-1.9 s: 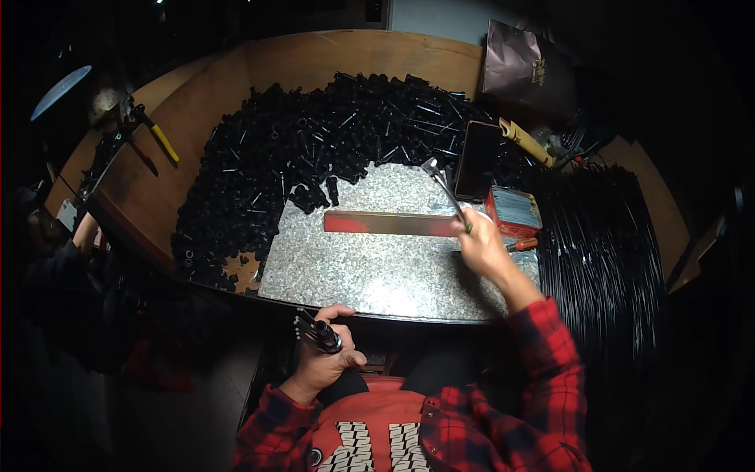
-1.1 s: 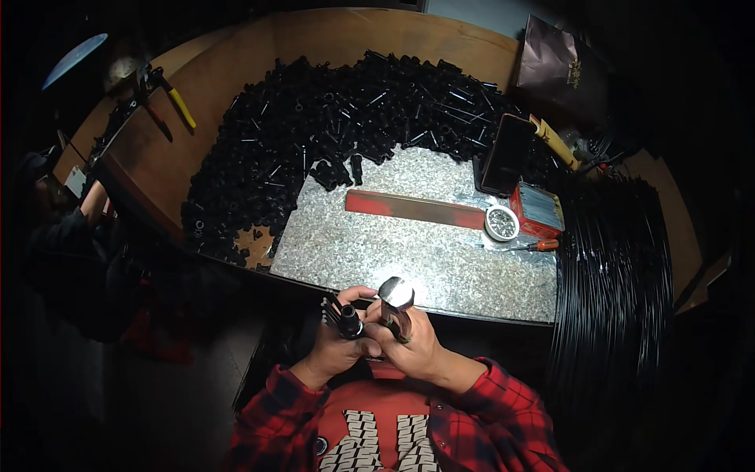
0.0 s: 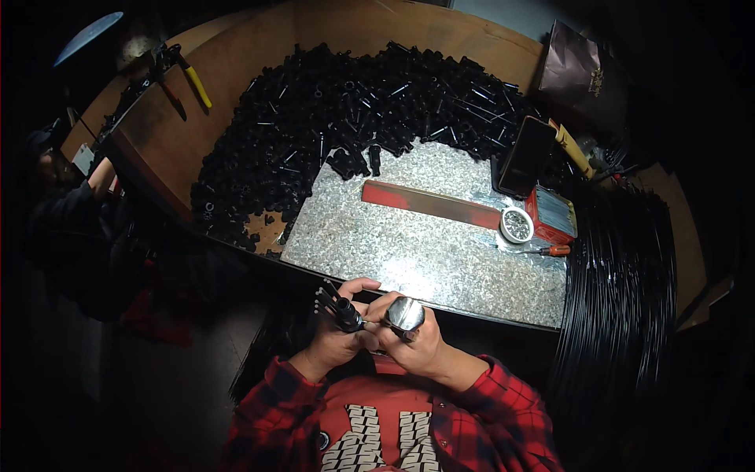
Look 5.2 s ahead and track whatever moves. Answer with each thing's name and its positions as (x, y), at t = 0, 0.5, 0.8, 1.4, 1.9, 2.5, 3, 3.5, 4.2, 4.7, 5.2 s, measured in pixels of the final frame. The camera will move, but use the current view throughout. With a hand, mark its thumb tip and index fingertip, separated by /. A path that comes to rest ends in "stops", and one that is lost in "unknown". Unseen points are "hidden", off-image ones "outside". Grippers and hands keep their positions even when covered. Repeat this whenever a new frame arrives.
green-handled metal pincers: (402, 323) (382, 287) (415, 322) (424, 331) (416, 337) (412, 349) (471, 275) (477, 279) stops
bundle of black umbrella ribs: (341, 312) (328, 309) (304, 306) (335, 314) (329, 313) (332, 322) (301, 308) (464, 332) (390, 339) (403, 313) (413, 299)
left hand: (384, 340)/(371, 281) (359, 353)/(372, 282) (338, 347)/(358, 290) (373, 363)/(384, 312) (374, 360)/(378, 310) (384, 351)/(376, 328) (209, 280)/(278, 259) (290, 293)/(368, 302) (400, 292)/(390, 249) (418, 264)/(410, 254) (255, 233)/(257, 229)
right hand: (375, 332)/(375, 321) (366, 334)/(373, 318) (435, 347)/(412, 300) (444, 334)/(415, 307) (444, 351)/(414, 310) (442, 358)/(417, 324) (446, 330)/(453, 289) (516, 349)/(492, 329) (379, 358)/(386, 345) (404, 293)/(406, 280) (424, 268)/(420, 271)

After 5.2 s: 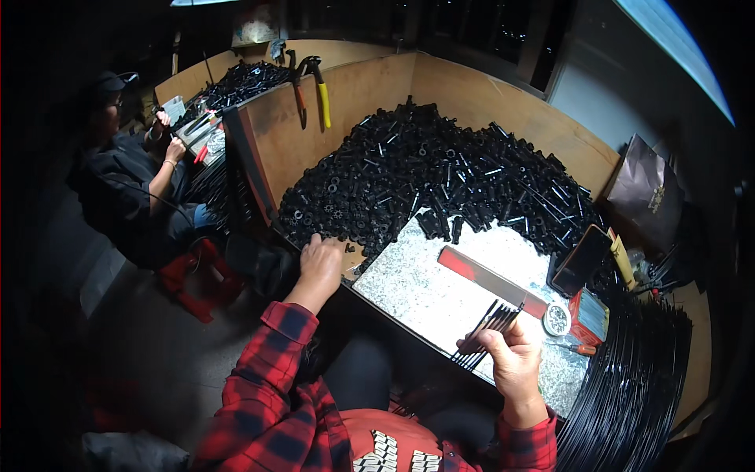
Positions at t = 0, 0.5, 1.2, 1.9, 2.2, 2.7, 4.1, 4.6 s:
bundle of black umbrella ribs: (467, 354) (461, 351) stops
black plastic notched hub: hidden (430, 261) (442, 267) (455, 274) (460, 283) (463, 288) stops
left hand: (335, 255)/(338, 252) (424, 266)/(434, 252) unknown
right hand: (484, 332)/(480, 333) (466, 329)/(471, 326) (457, 324)/(463, 322) (454, 323)/(462, 325) (455, 322)/(462, 325) (456, 322)/(457, 326) (460, 313)/(449, 323) (461, 317)/(445, 315)

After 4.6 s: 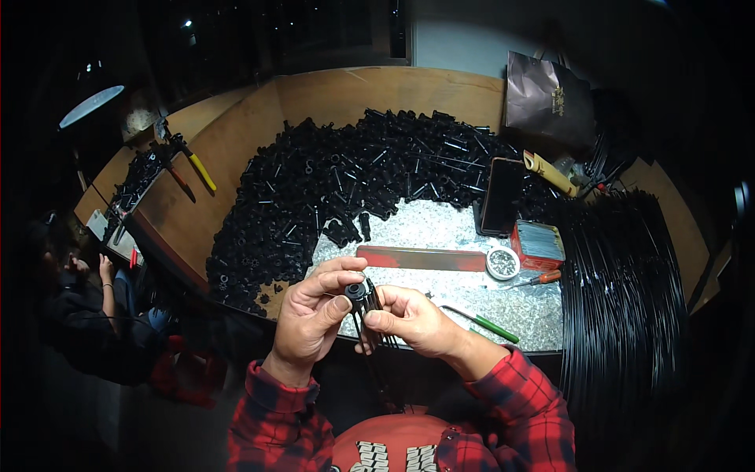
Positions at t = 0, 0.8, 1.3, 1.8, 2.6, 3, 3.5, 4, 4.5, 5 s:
green-handled metal pincers: (474, 321) (474, 321) (474, 321) (474, 321) (474, 321) (464, 318) (436, 320) (430, 329) (424, 345) (422, 404)
bundle of black umbrella ribs: (376, 346) (380, 359) (377, 305) (352, 326) (331, 343) (329, 339) (341, 355) (355, 361) (357, 360) (361, 381)
black plastic notched hub: (355, 290) (370, 312) (344, 281) (341, 318) (326, 333) (326, 332) (336, 350) (351, 357) (352, 357) (356, 378)
left hand: (349, 304)/(355, 277) (360, 318)/(374, 297) (357, 295)/(345, 263) (348, 331)/(351, 306) (344, 323)/(328, 310) (342, 326)/(331, 317) (357, 342)/(348, 344) (391, 380)/(360, 336) (397, 364)/(368, 342) (380, 418)/(380, 375)
right hand: (369, 315)/(360, 318) (376, 329)/(369, 334) (358, 311)/(374, 308) (354, 334)/(368, 335) (398, 343)/(412, 328) (464, 338)/(477, 327) (448, 346)/(466, 338) (450, 325)/(452, 309) (453, 337)/(459, 335) (443, 433)/(445, 418)

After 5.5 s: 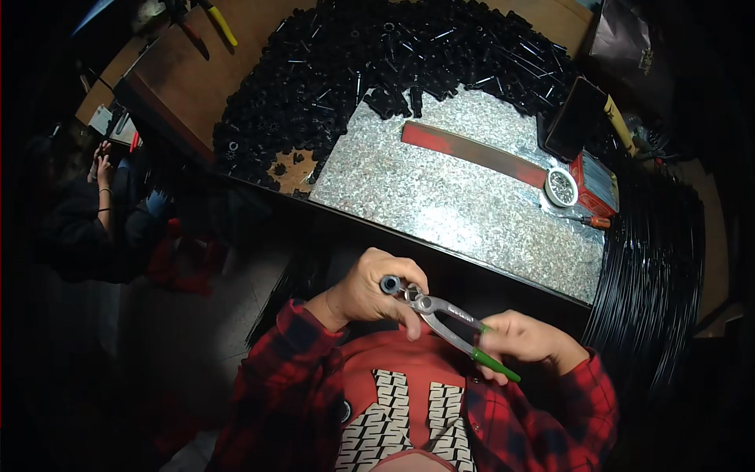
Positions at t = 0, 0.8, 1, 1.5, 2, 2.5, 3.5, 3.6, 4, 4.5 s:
green-handled metal pincers: (460, 329) (462, 300) (465, 297) (559, 184) (542, 170) (545, 155) (482, 217) (481, 222) (456, 275) (465, 266)
bundle of black umbrella ribs: (395, 288) (404, 281) (407, 278) (399, 274) (392, 292) (391, 278) (406, 282) (405, 280) (403, 278) (403, 274)
black plastic notched hub: (389, 284) (397, 276) (400, 273) (397, 270) (390, 289) (388, 275) (405, 280) (404, 277) (399, 274) (400, 272)
left hand: (414, 343)/(420, 289) (438, 324)/(429, 268) (445, 320)/(431, 264) (446, 307)/(423, 236) (436, 341)/(415, 246) (434, 318)/(411, 235) (448, 319)/(432, 227) (448, 317)/(427, 225) (446, 308)/(427, 236) (446, 312)/(418, 217)
right hand: (479, 360)/(481, 351) (469, 319)/(474, 299) (465, 316)/(477, 300) (568, 208)/(571, 206) (565, 187)/(565, 188) (558, 182)/(568, 183) (448, 239)/(451, 238) (445, 244)/(448, 242) (419, 281)/(424, 268) (426, 274)/(423, 271)

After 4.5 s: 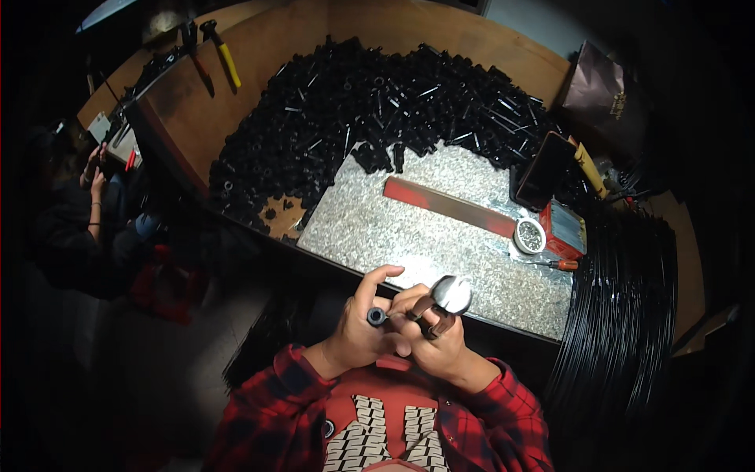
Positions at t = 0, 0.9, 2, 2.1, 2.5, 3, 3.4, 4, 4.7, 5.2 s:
green-handled metal pincers: (433, 312) (441, 313) (402, 286) (407, 296) (422, 329) (438, 319) (440, 316) (429, 325) (428, 334) (428, 332)
bundle of black umbrella ribs: (379, 319) (377, 318) (355, 316) (346, 312) (350, 311) (365, 310) (366, 309) (360, 311) stops
black plastic notched hub: (376, 316) (374, 316) (352, 313) (343, 310) (345, 306) (361, 306) (361, 306) (356, 307) stops
left hand: (417, 350)/(393, 268) (415, 354)/(391, 266) (387, 359)/(373, 265) (378, 358)/(367, 264) (386, 352)/(376, 273) (412, 337)/(380, 271) (412, 336)/(382, 271) (405, 344)/(385, 280) (393, 357)/(388, 284) (399, 324)/(381, 263)
right hand: (399, 318)/(397, 316) (397, 319)/(392, 315) (374, 330)/(390, 308) (390, 336)/(402, 307) (456, 337)/(428, 301) (461, 317)/(442, 289) (466, 310)/(444, 287) (465, 331)/(438, 292) (454, 349)/(434, 307) (457, 342)/(433, 305)

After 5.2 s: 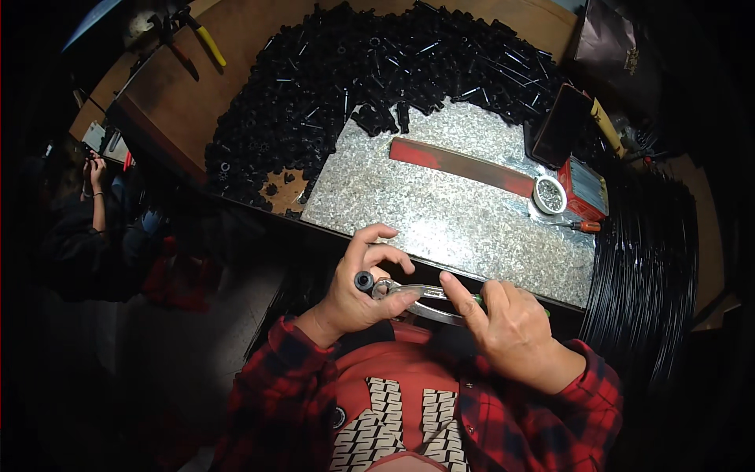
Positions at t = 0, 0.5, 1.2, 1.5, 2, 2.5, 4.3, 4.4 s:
green-handled metal pincers: (446, 304) (444, 301) (443, 307) (438, 308) (432, 309) (509, 241) (522, 239) (522, 239)
bundle of black umbrella ribs: (369, 286) (367, 282) (371, 286) (364, 286) (360, 287) (343, 275) (274, 289) (276, 287)
black plastic notched hub: (363, 281) (360, 276) (366, 280) (358, 281) (354, 283) (333, 272) hidden hidden
left hand: (414, 297)/(390, 230) (412, 297)/(399, 240) (419, 312)/(399, 228) (416, 317)/(394, 225) (408, 301)/(393, 229) (378, 267)/(370, 227) (276, 264)/(279, 269) (281, 262)/(283, 268)

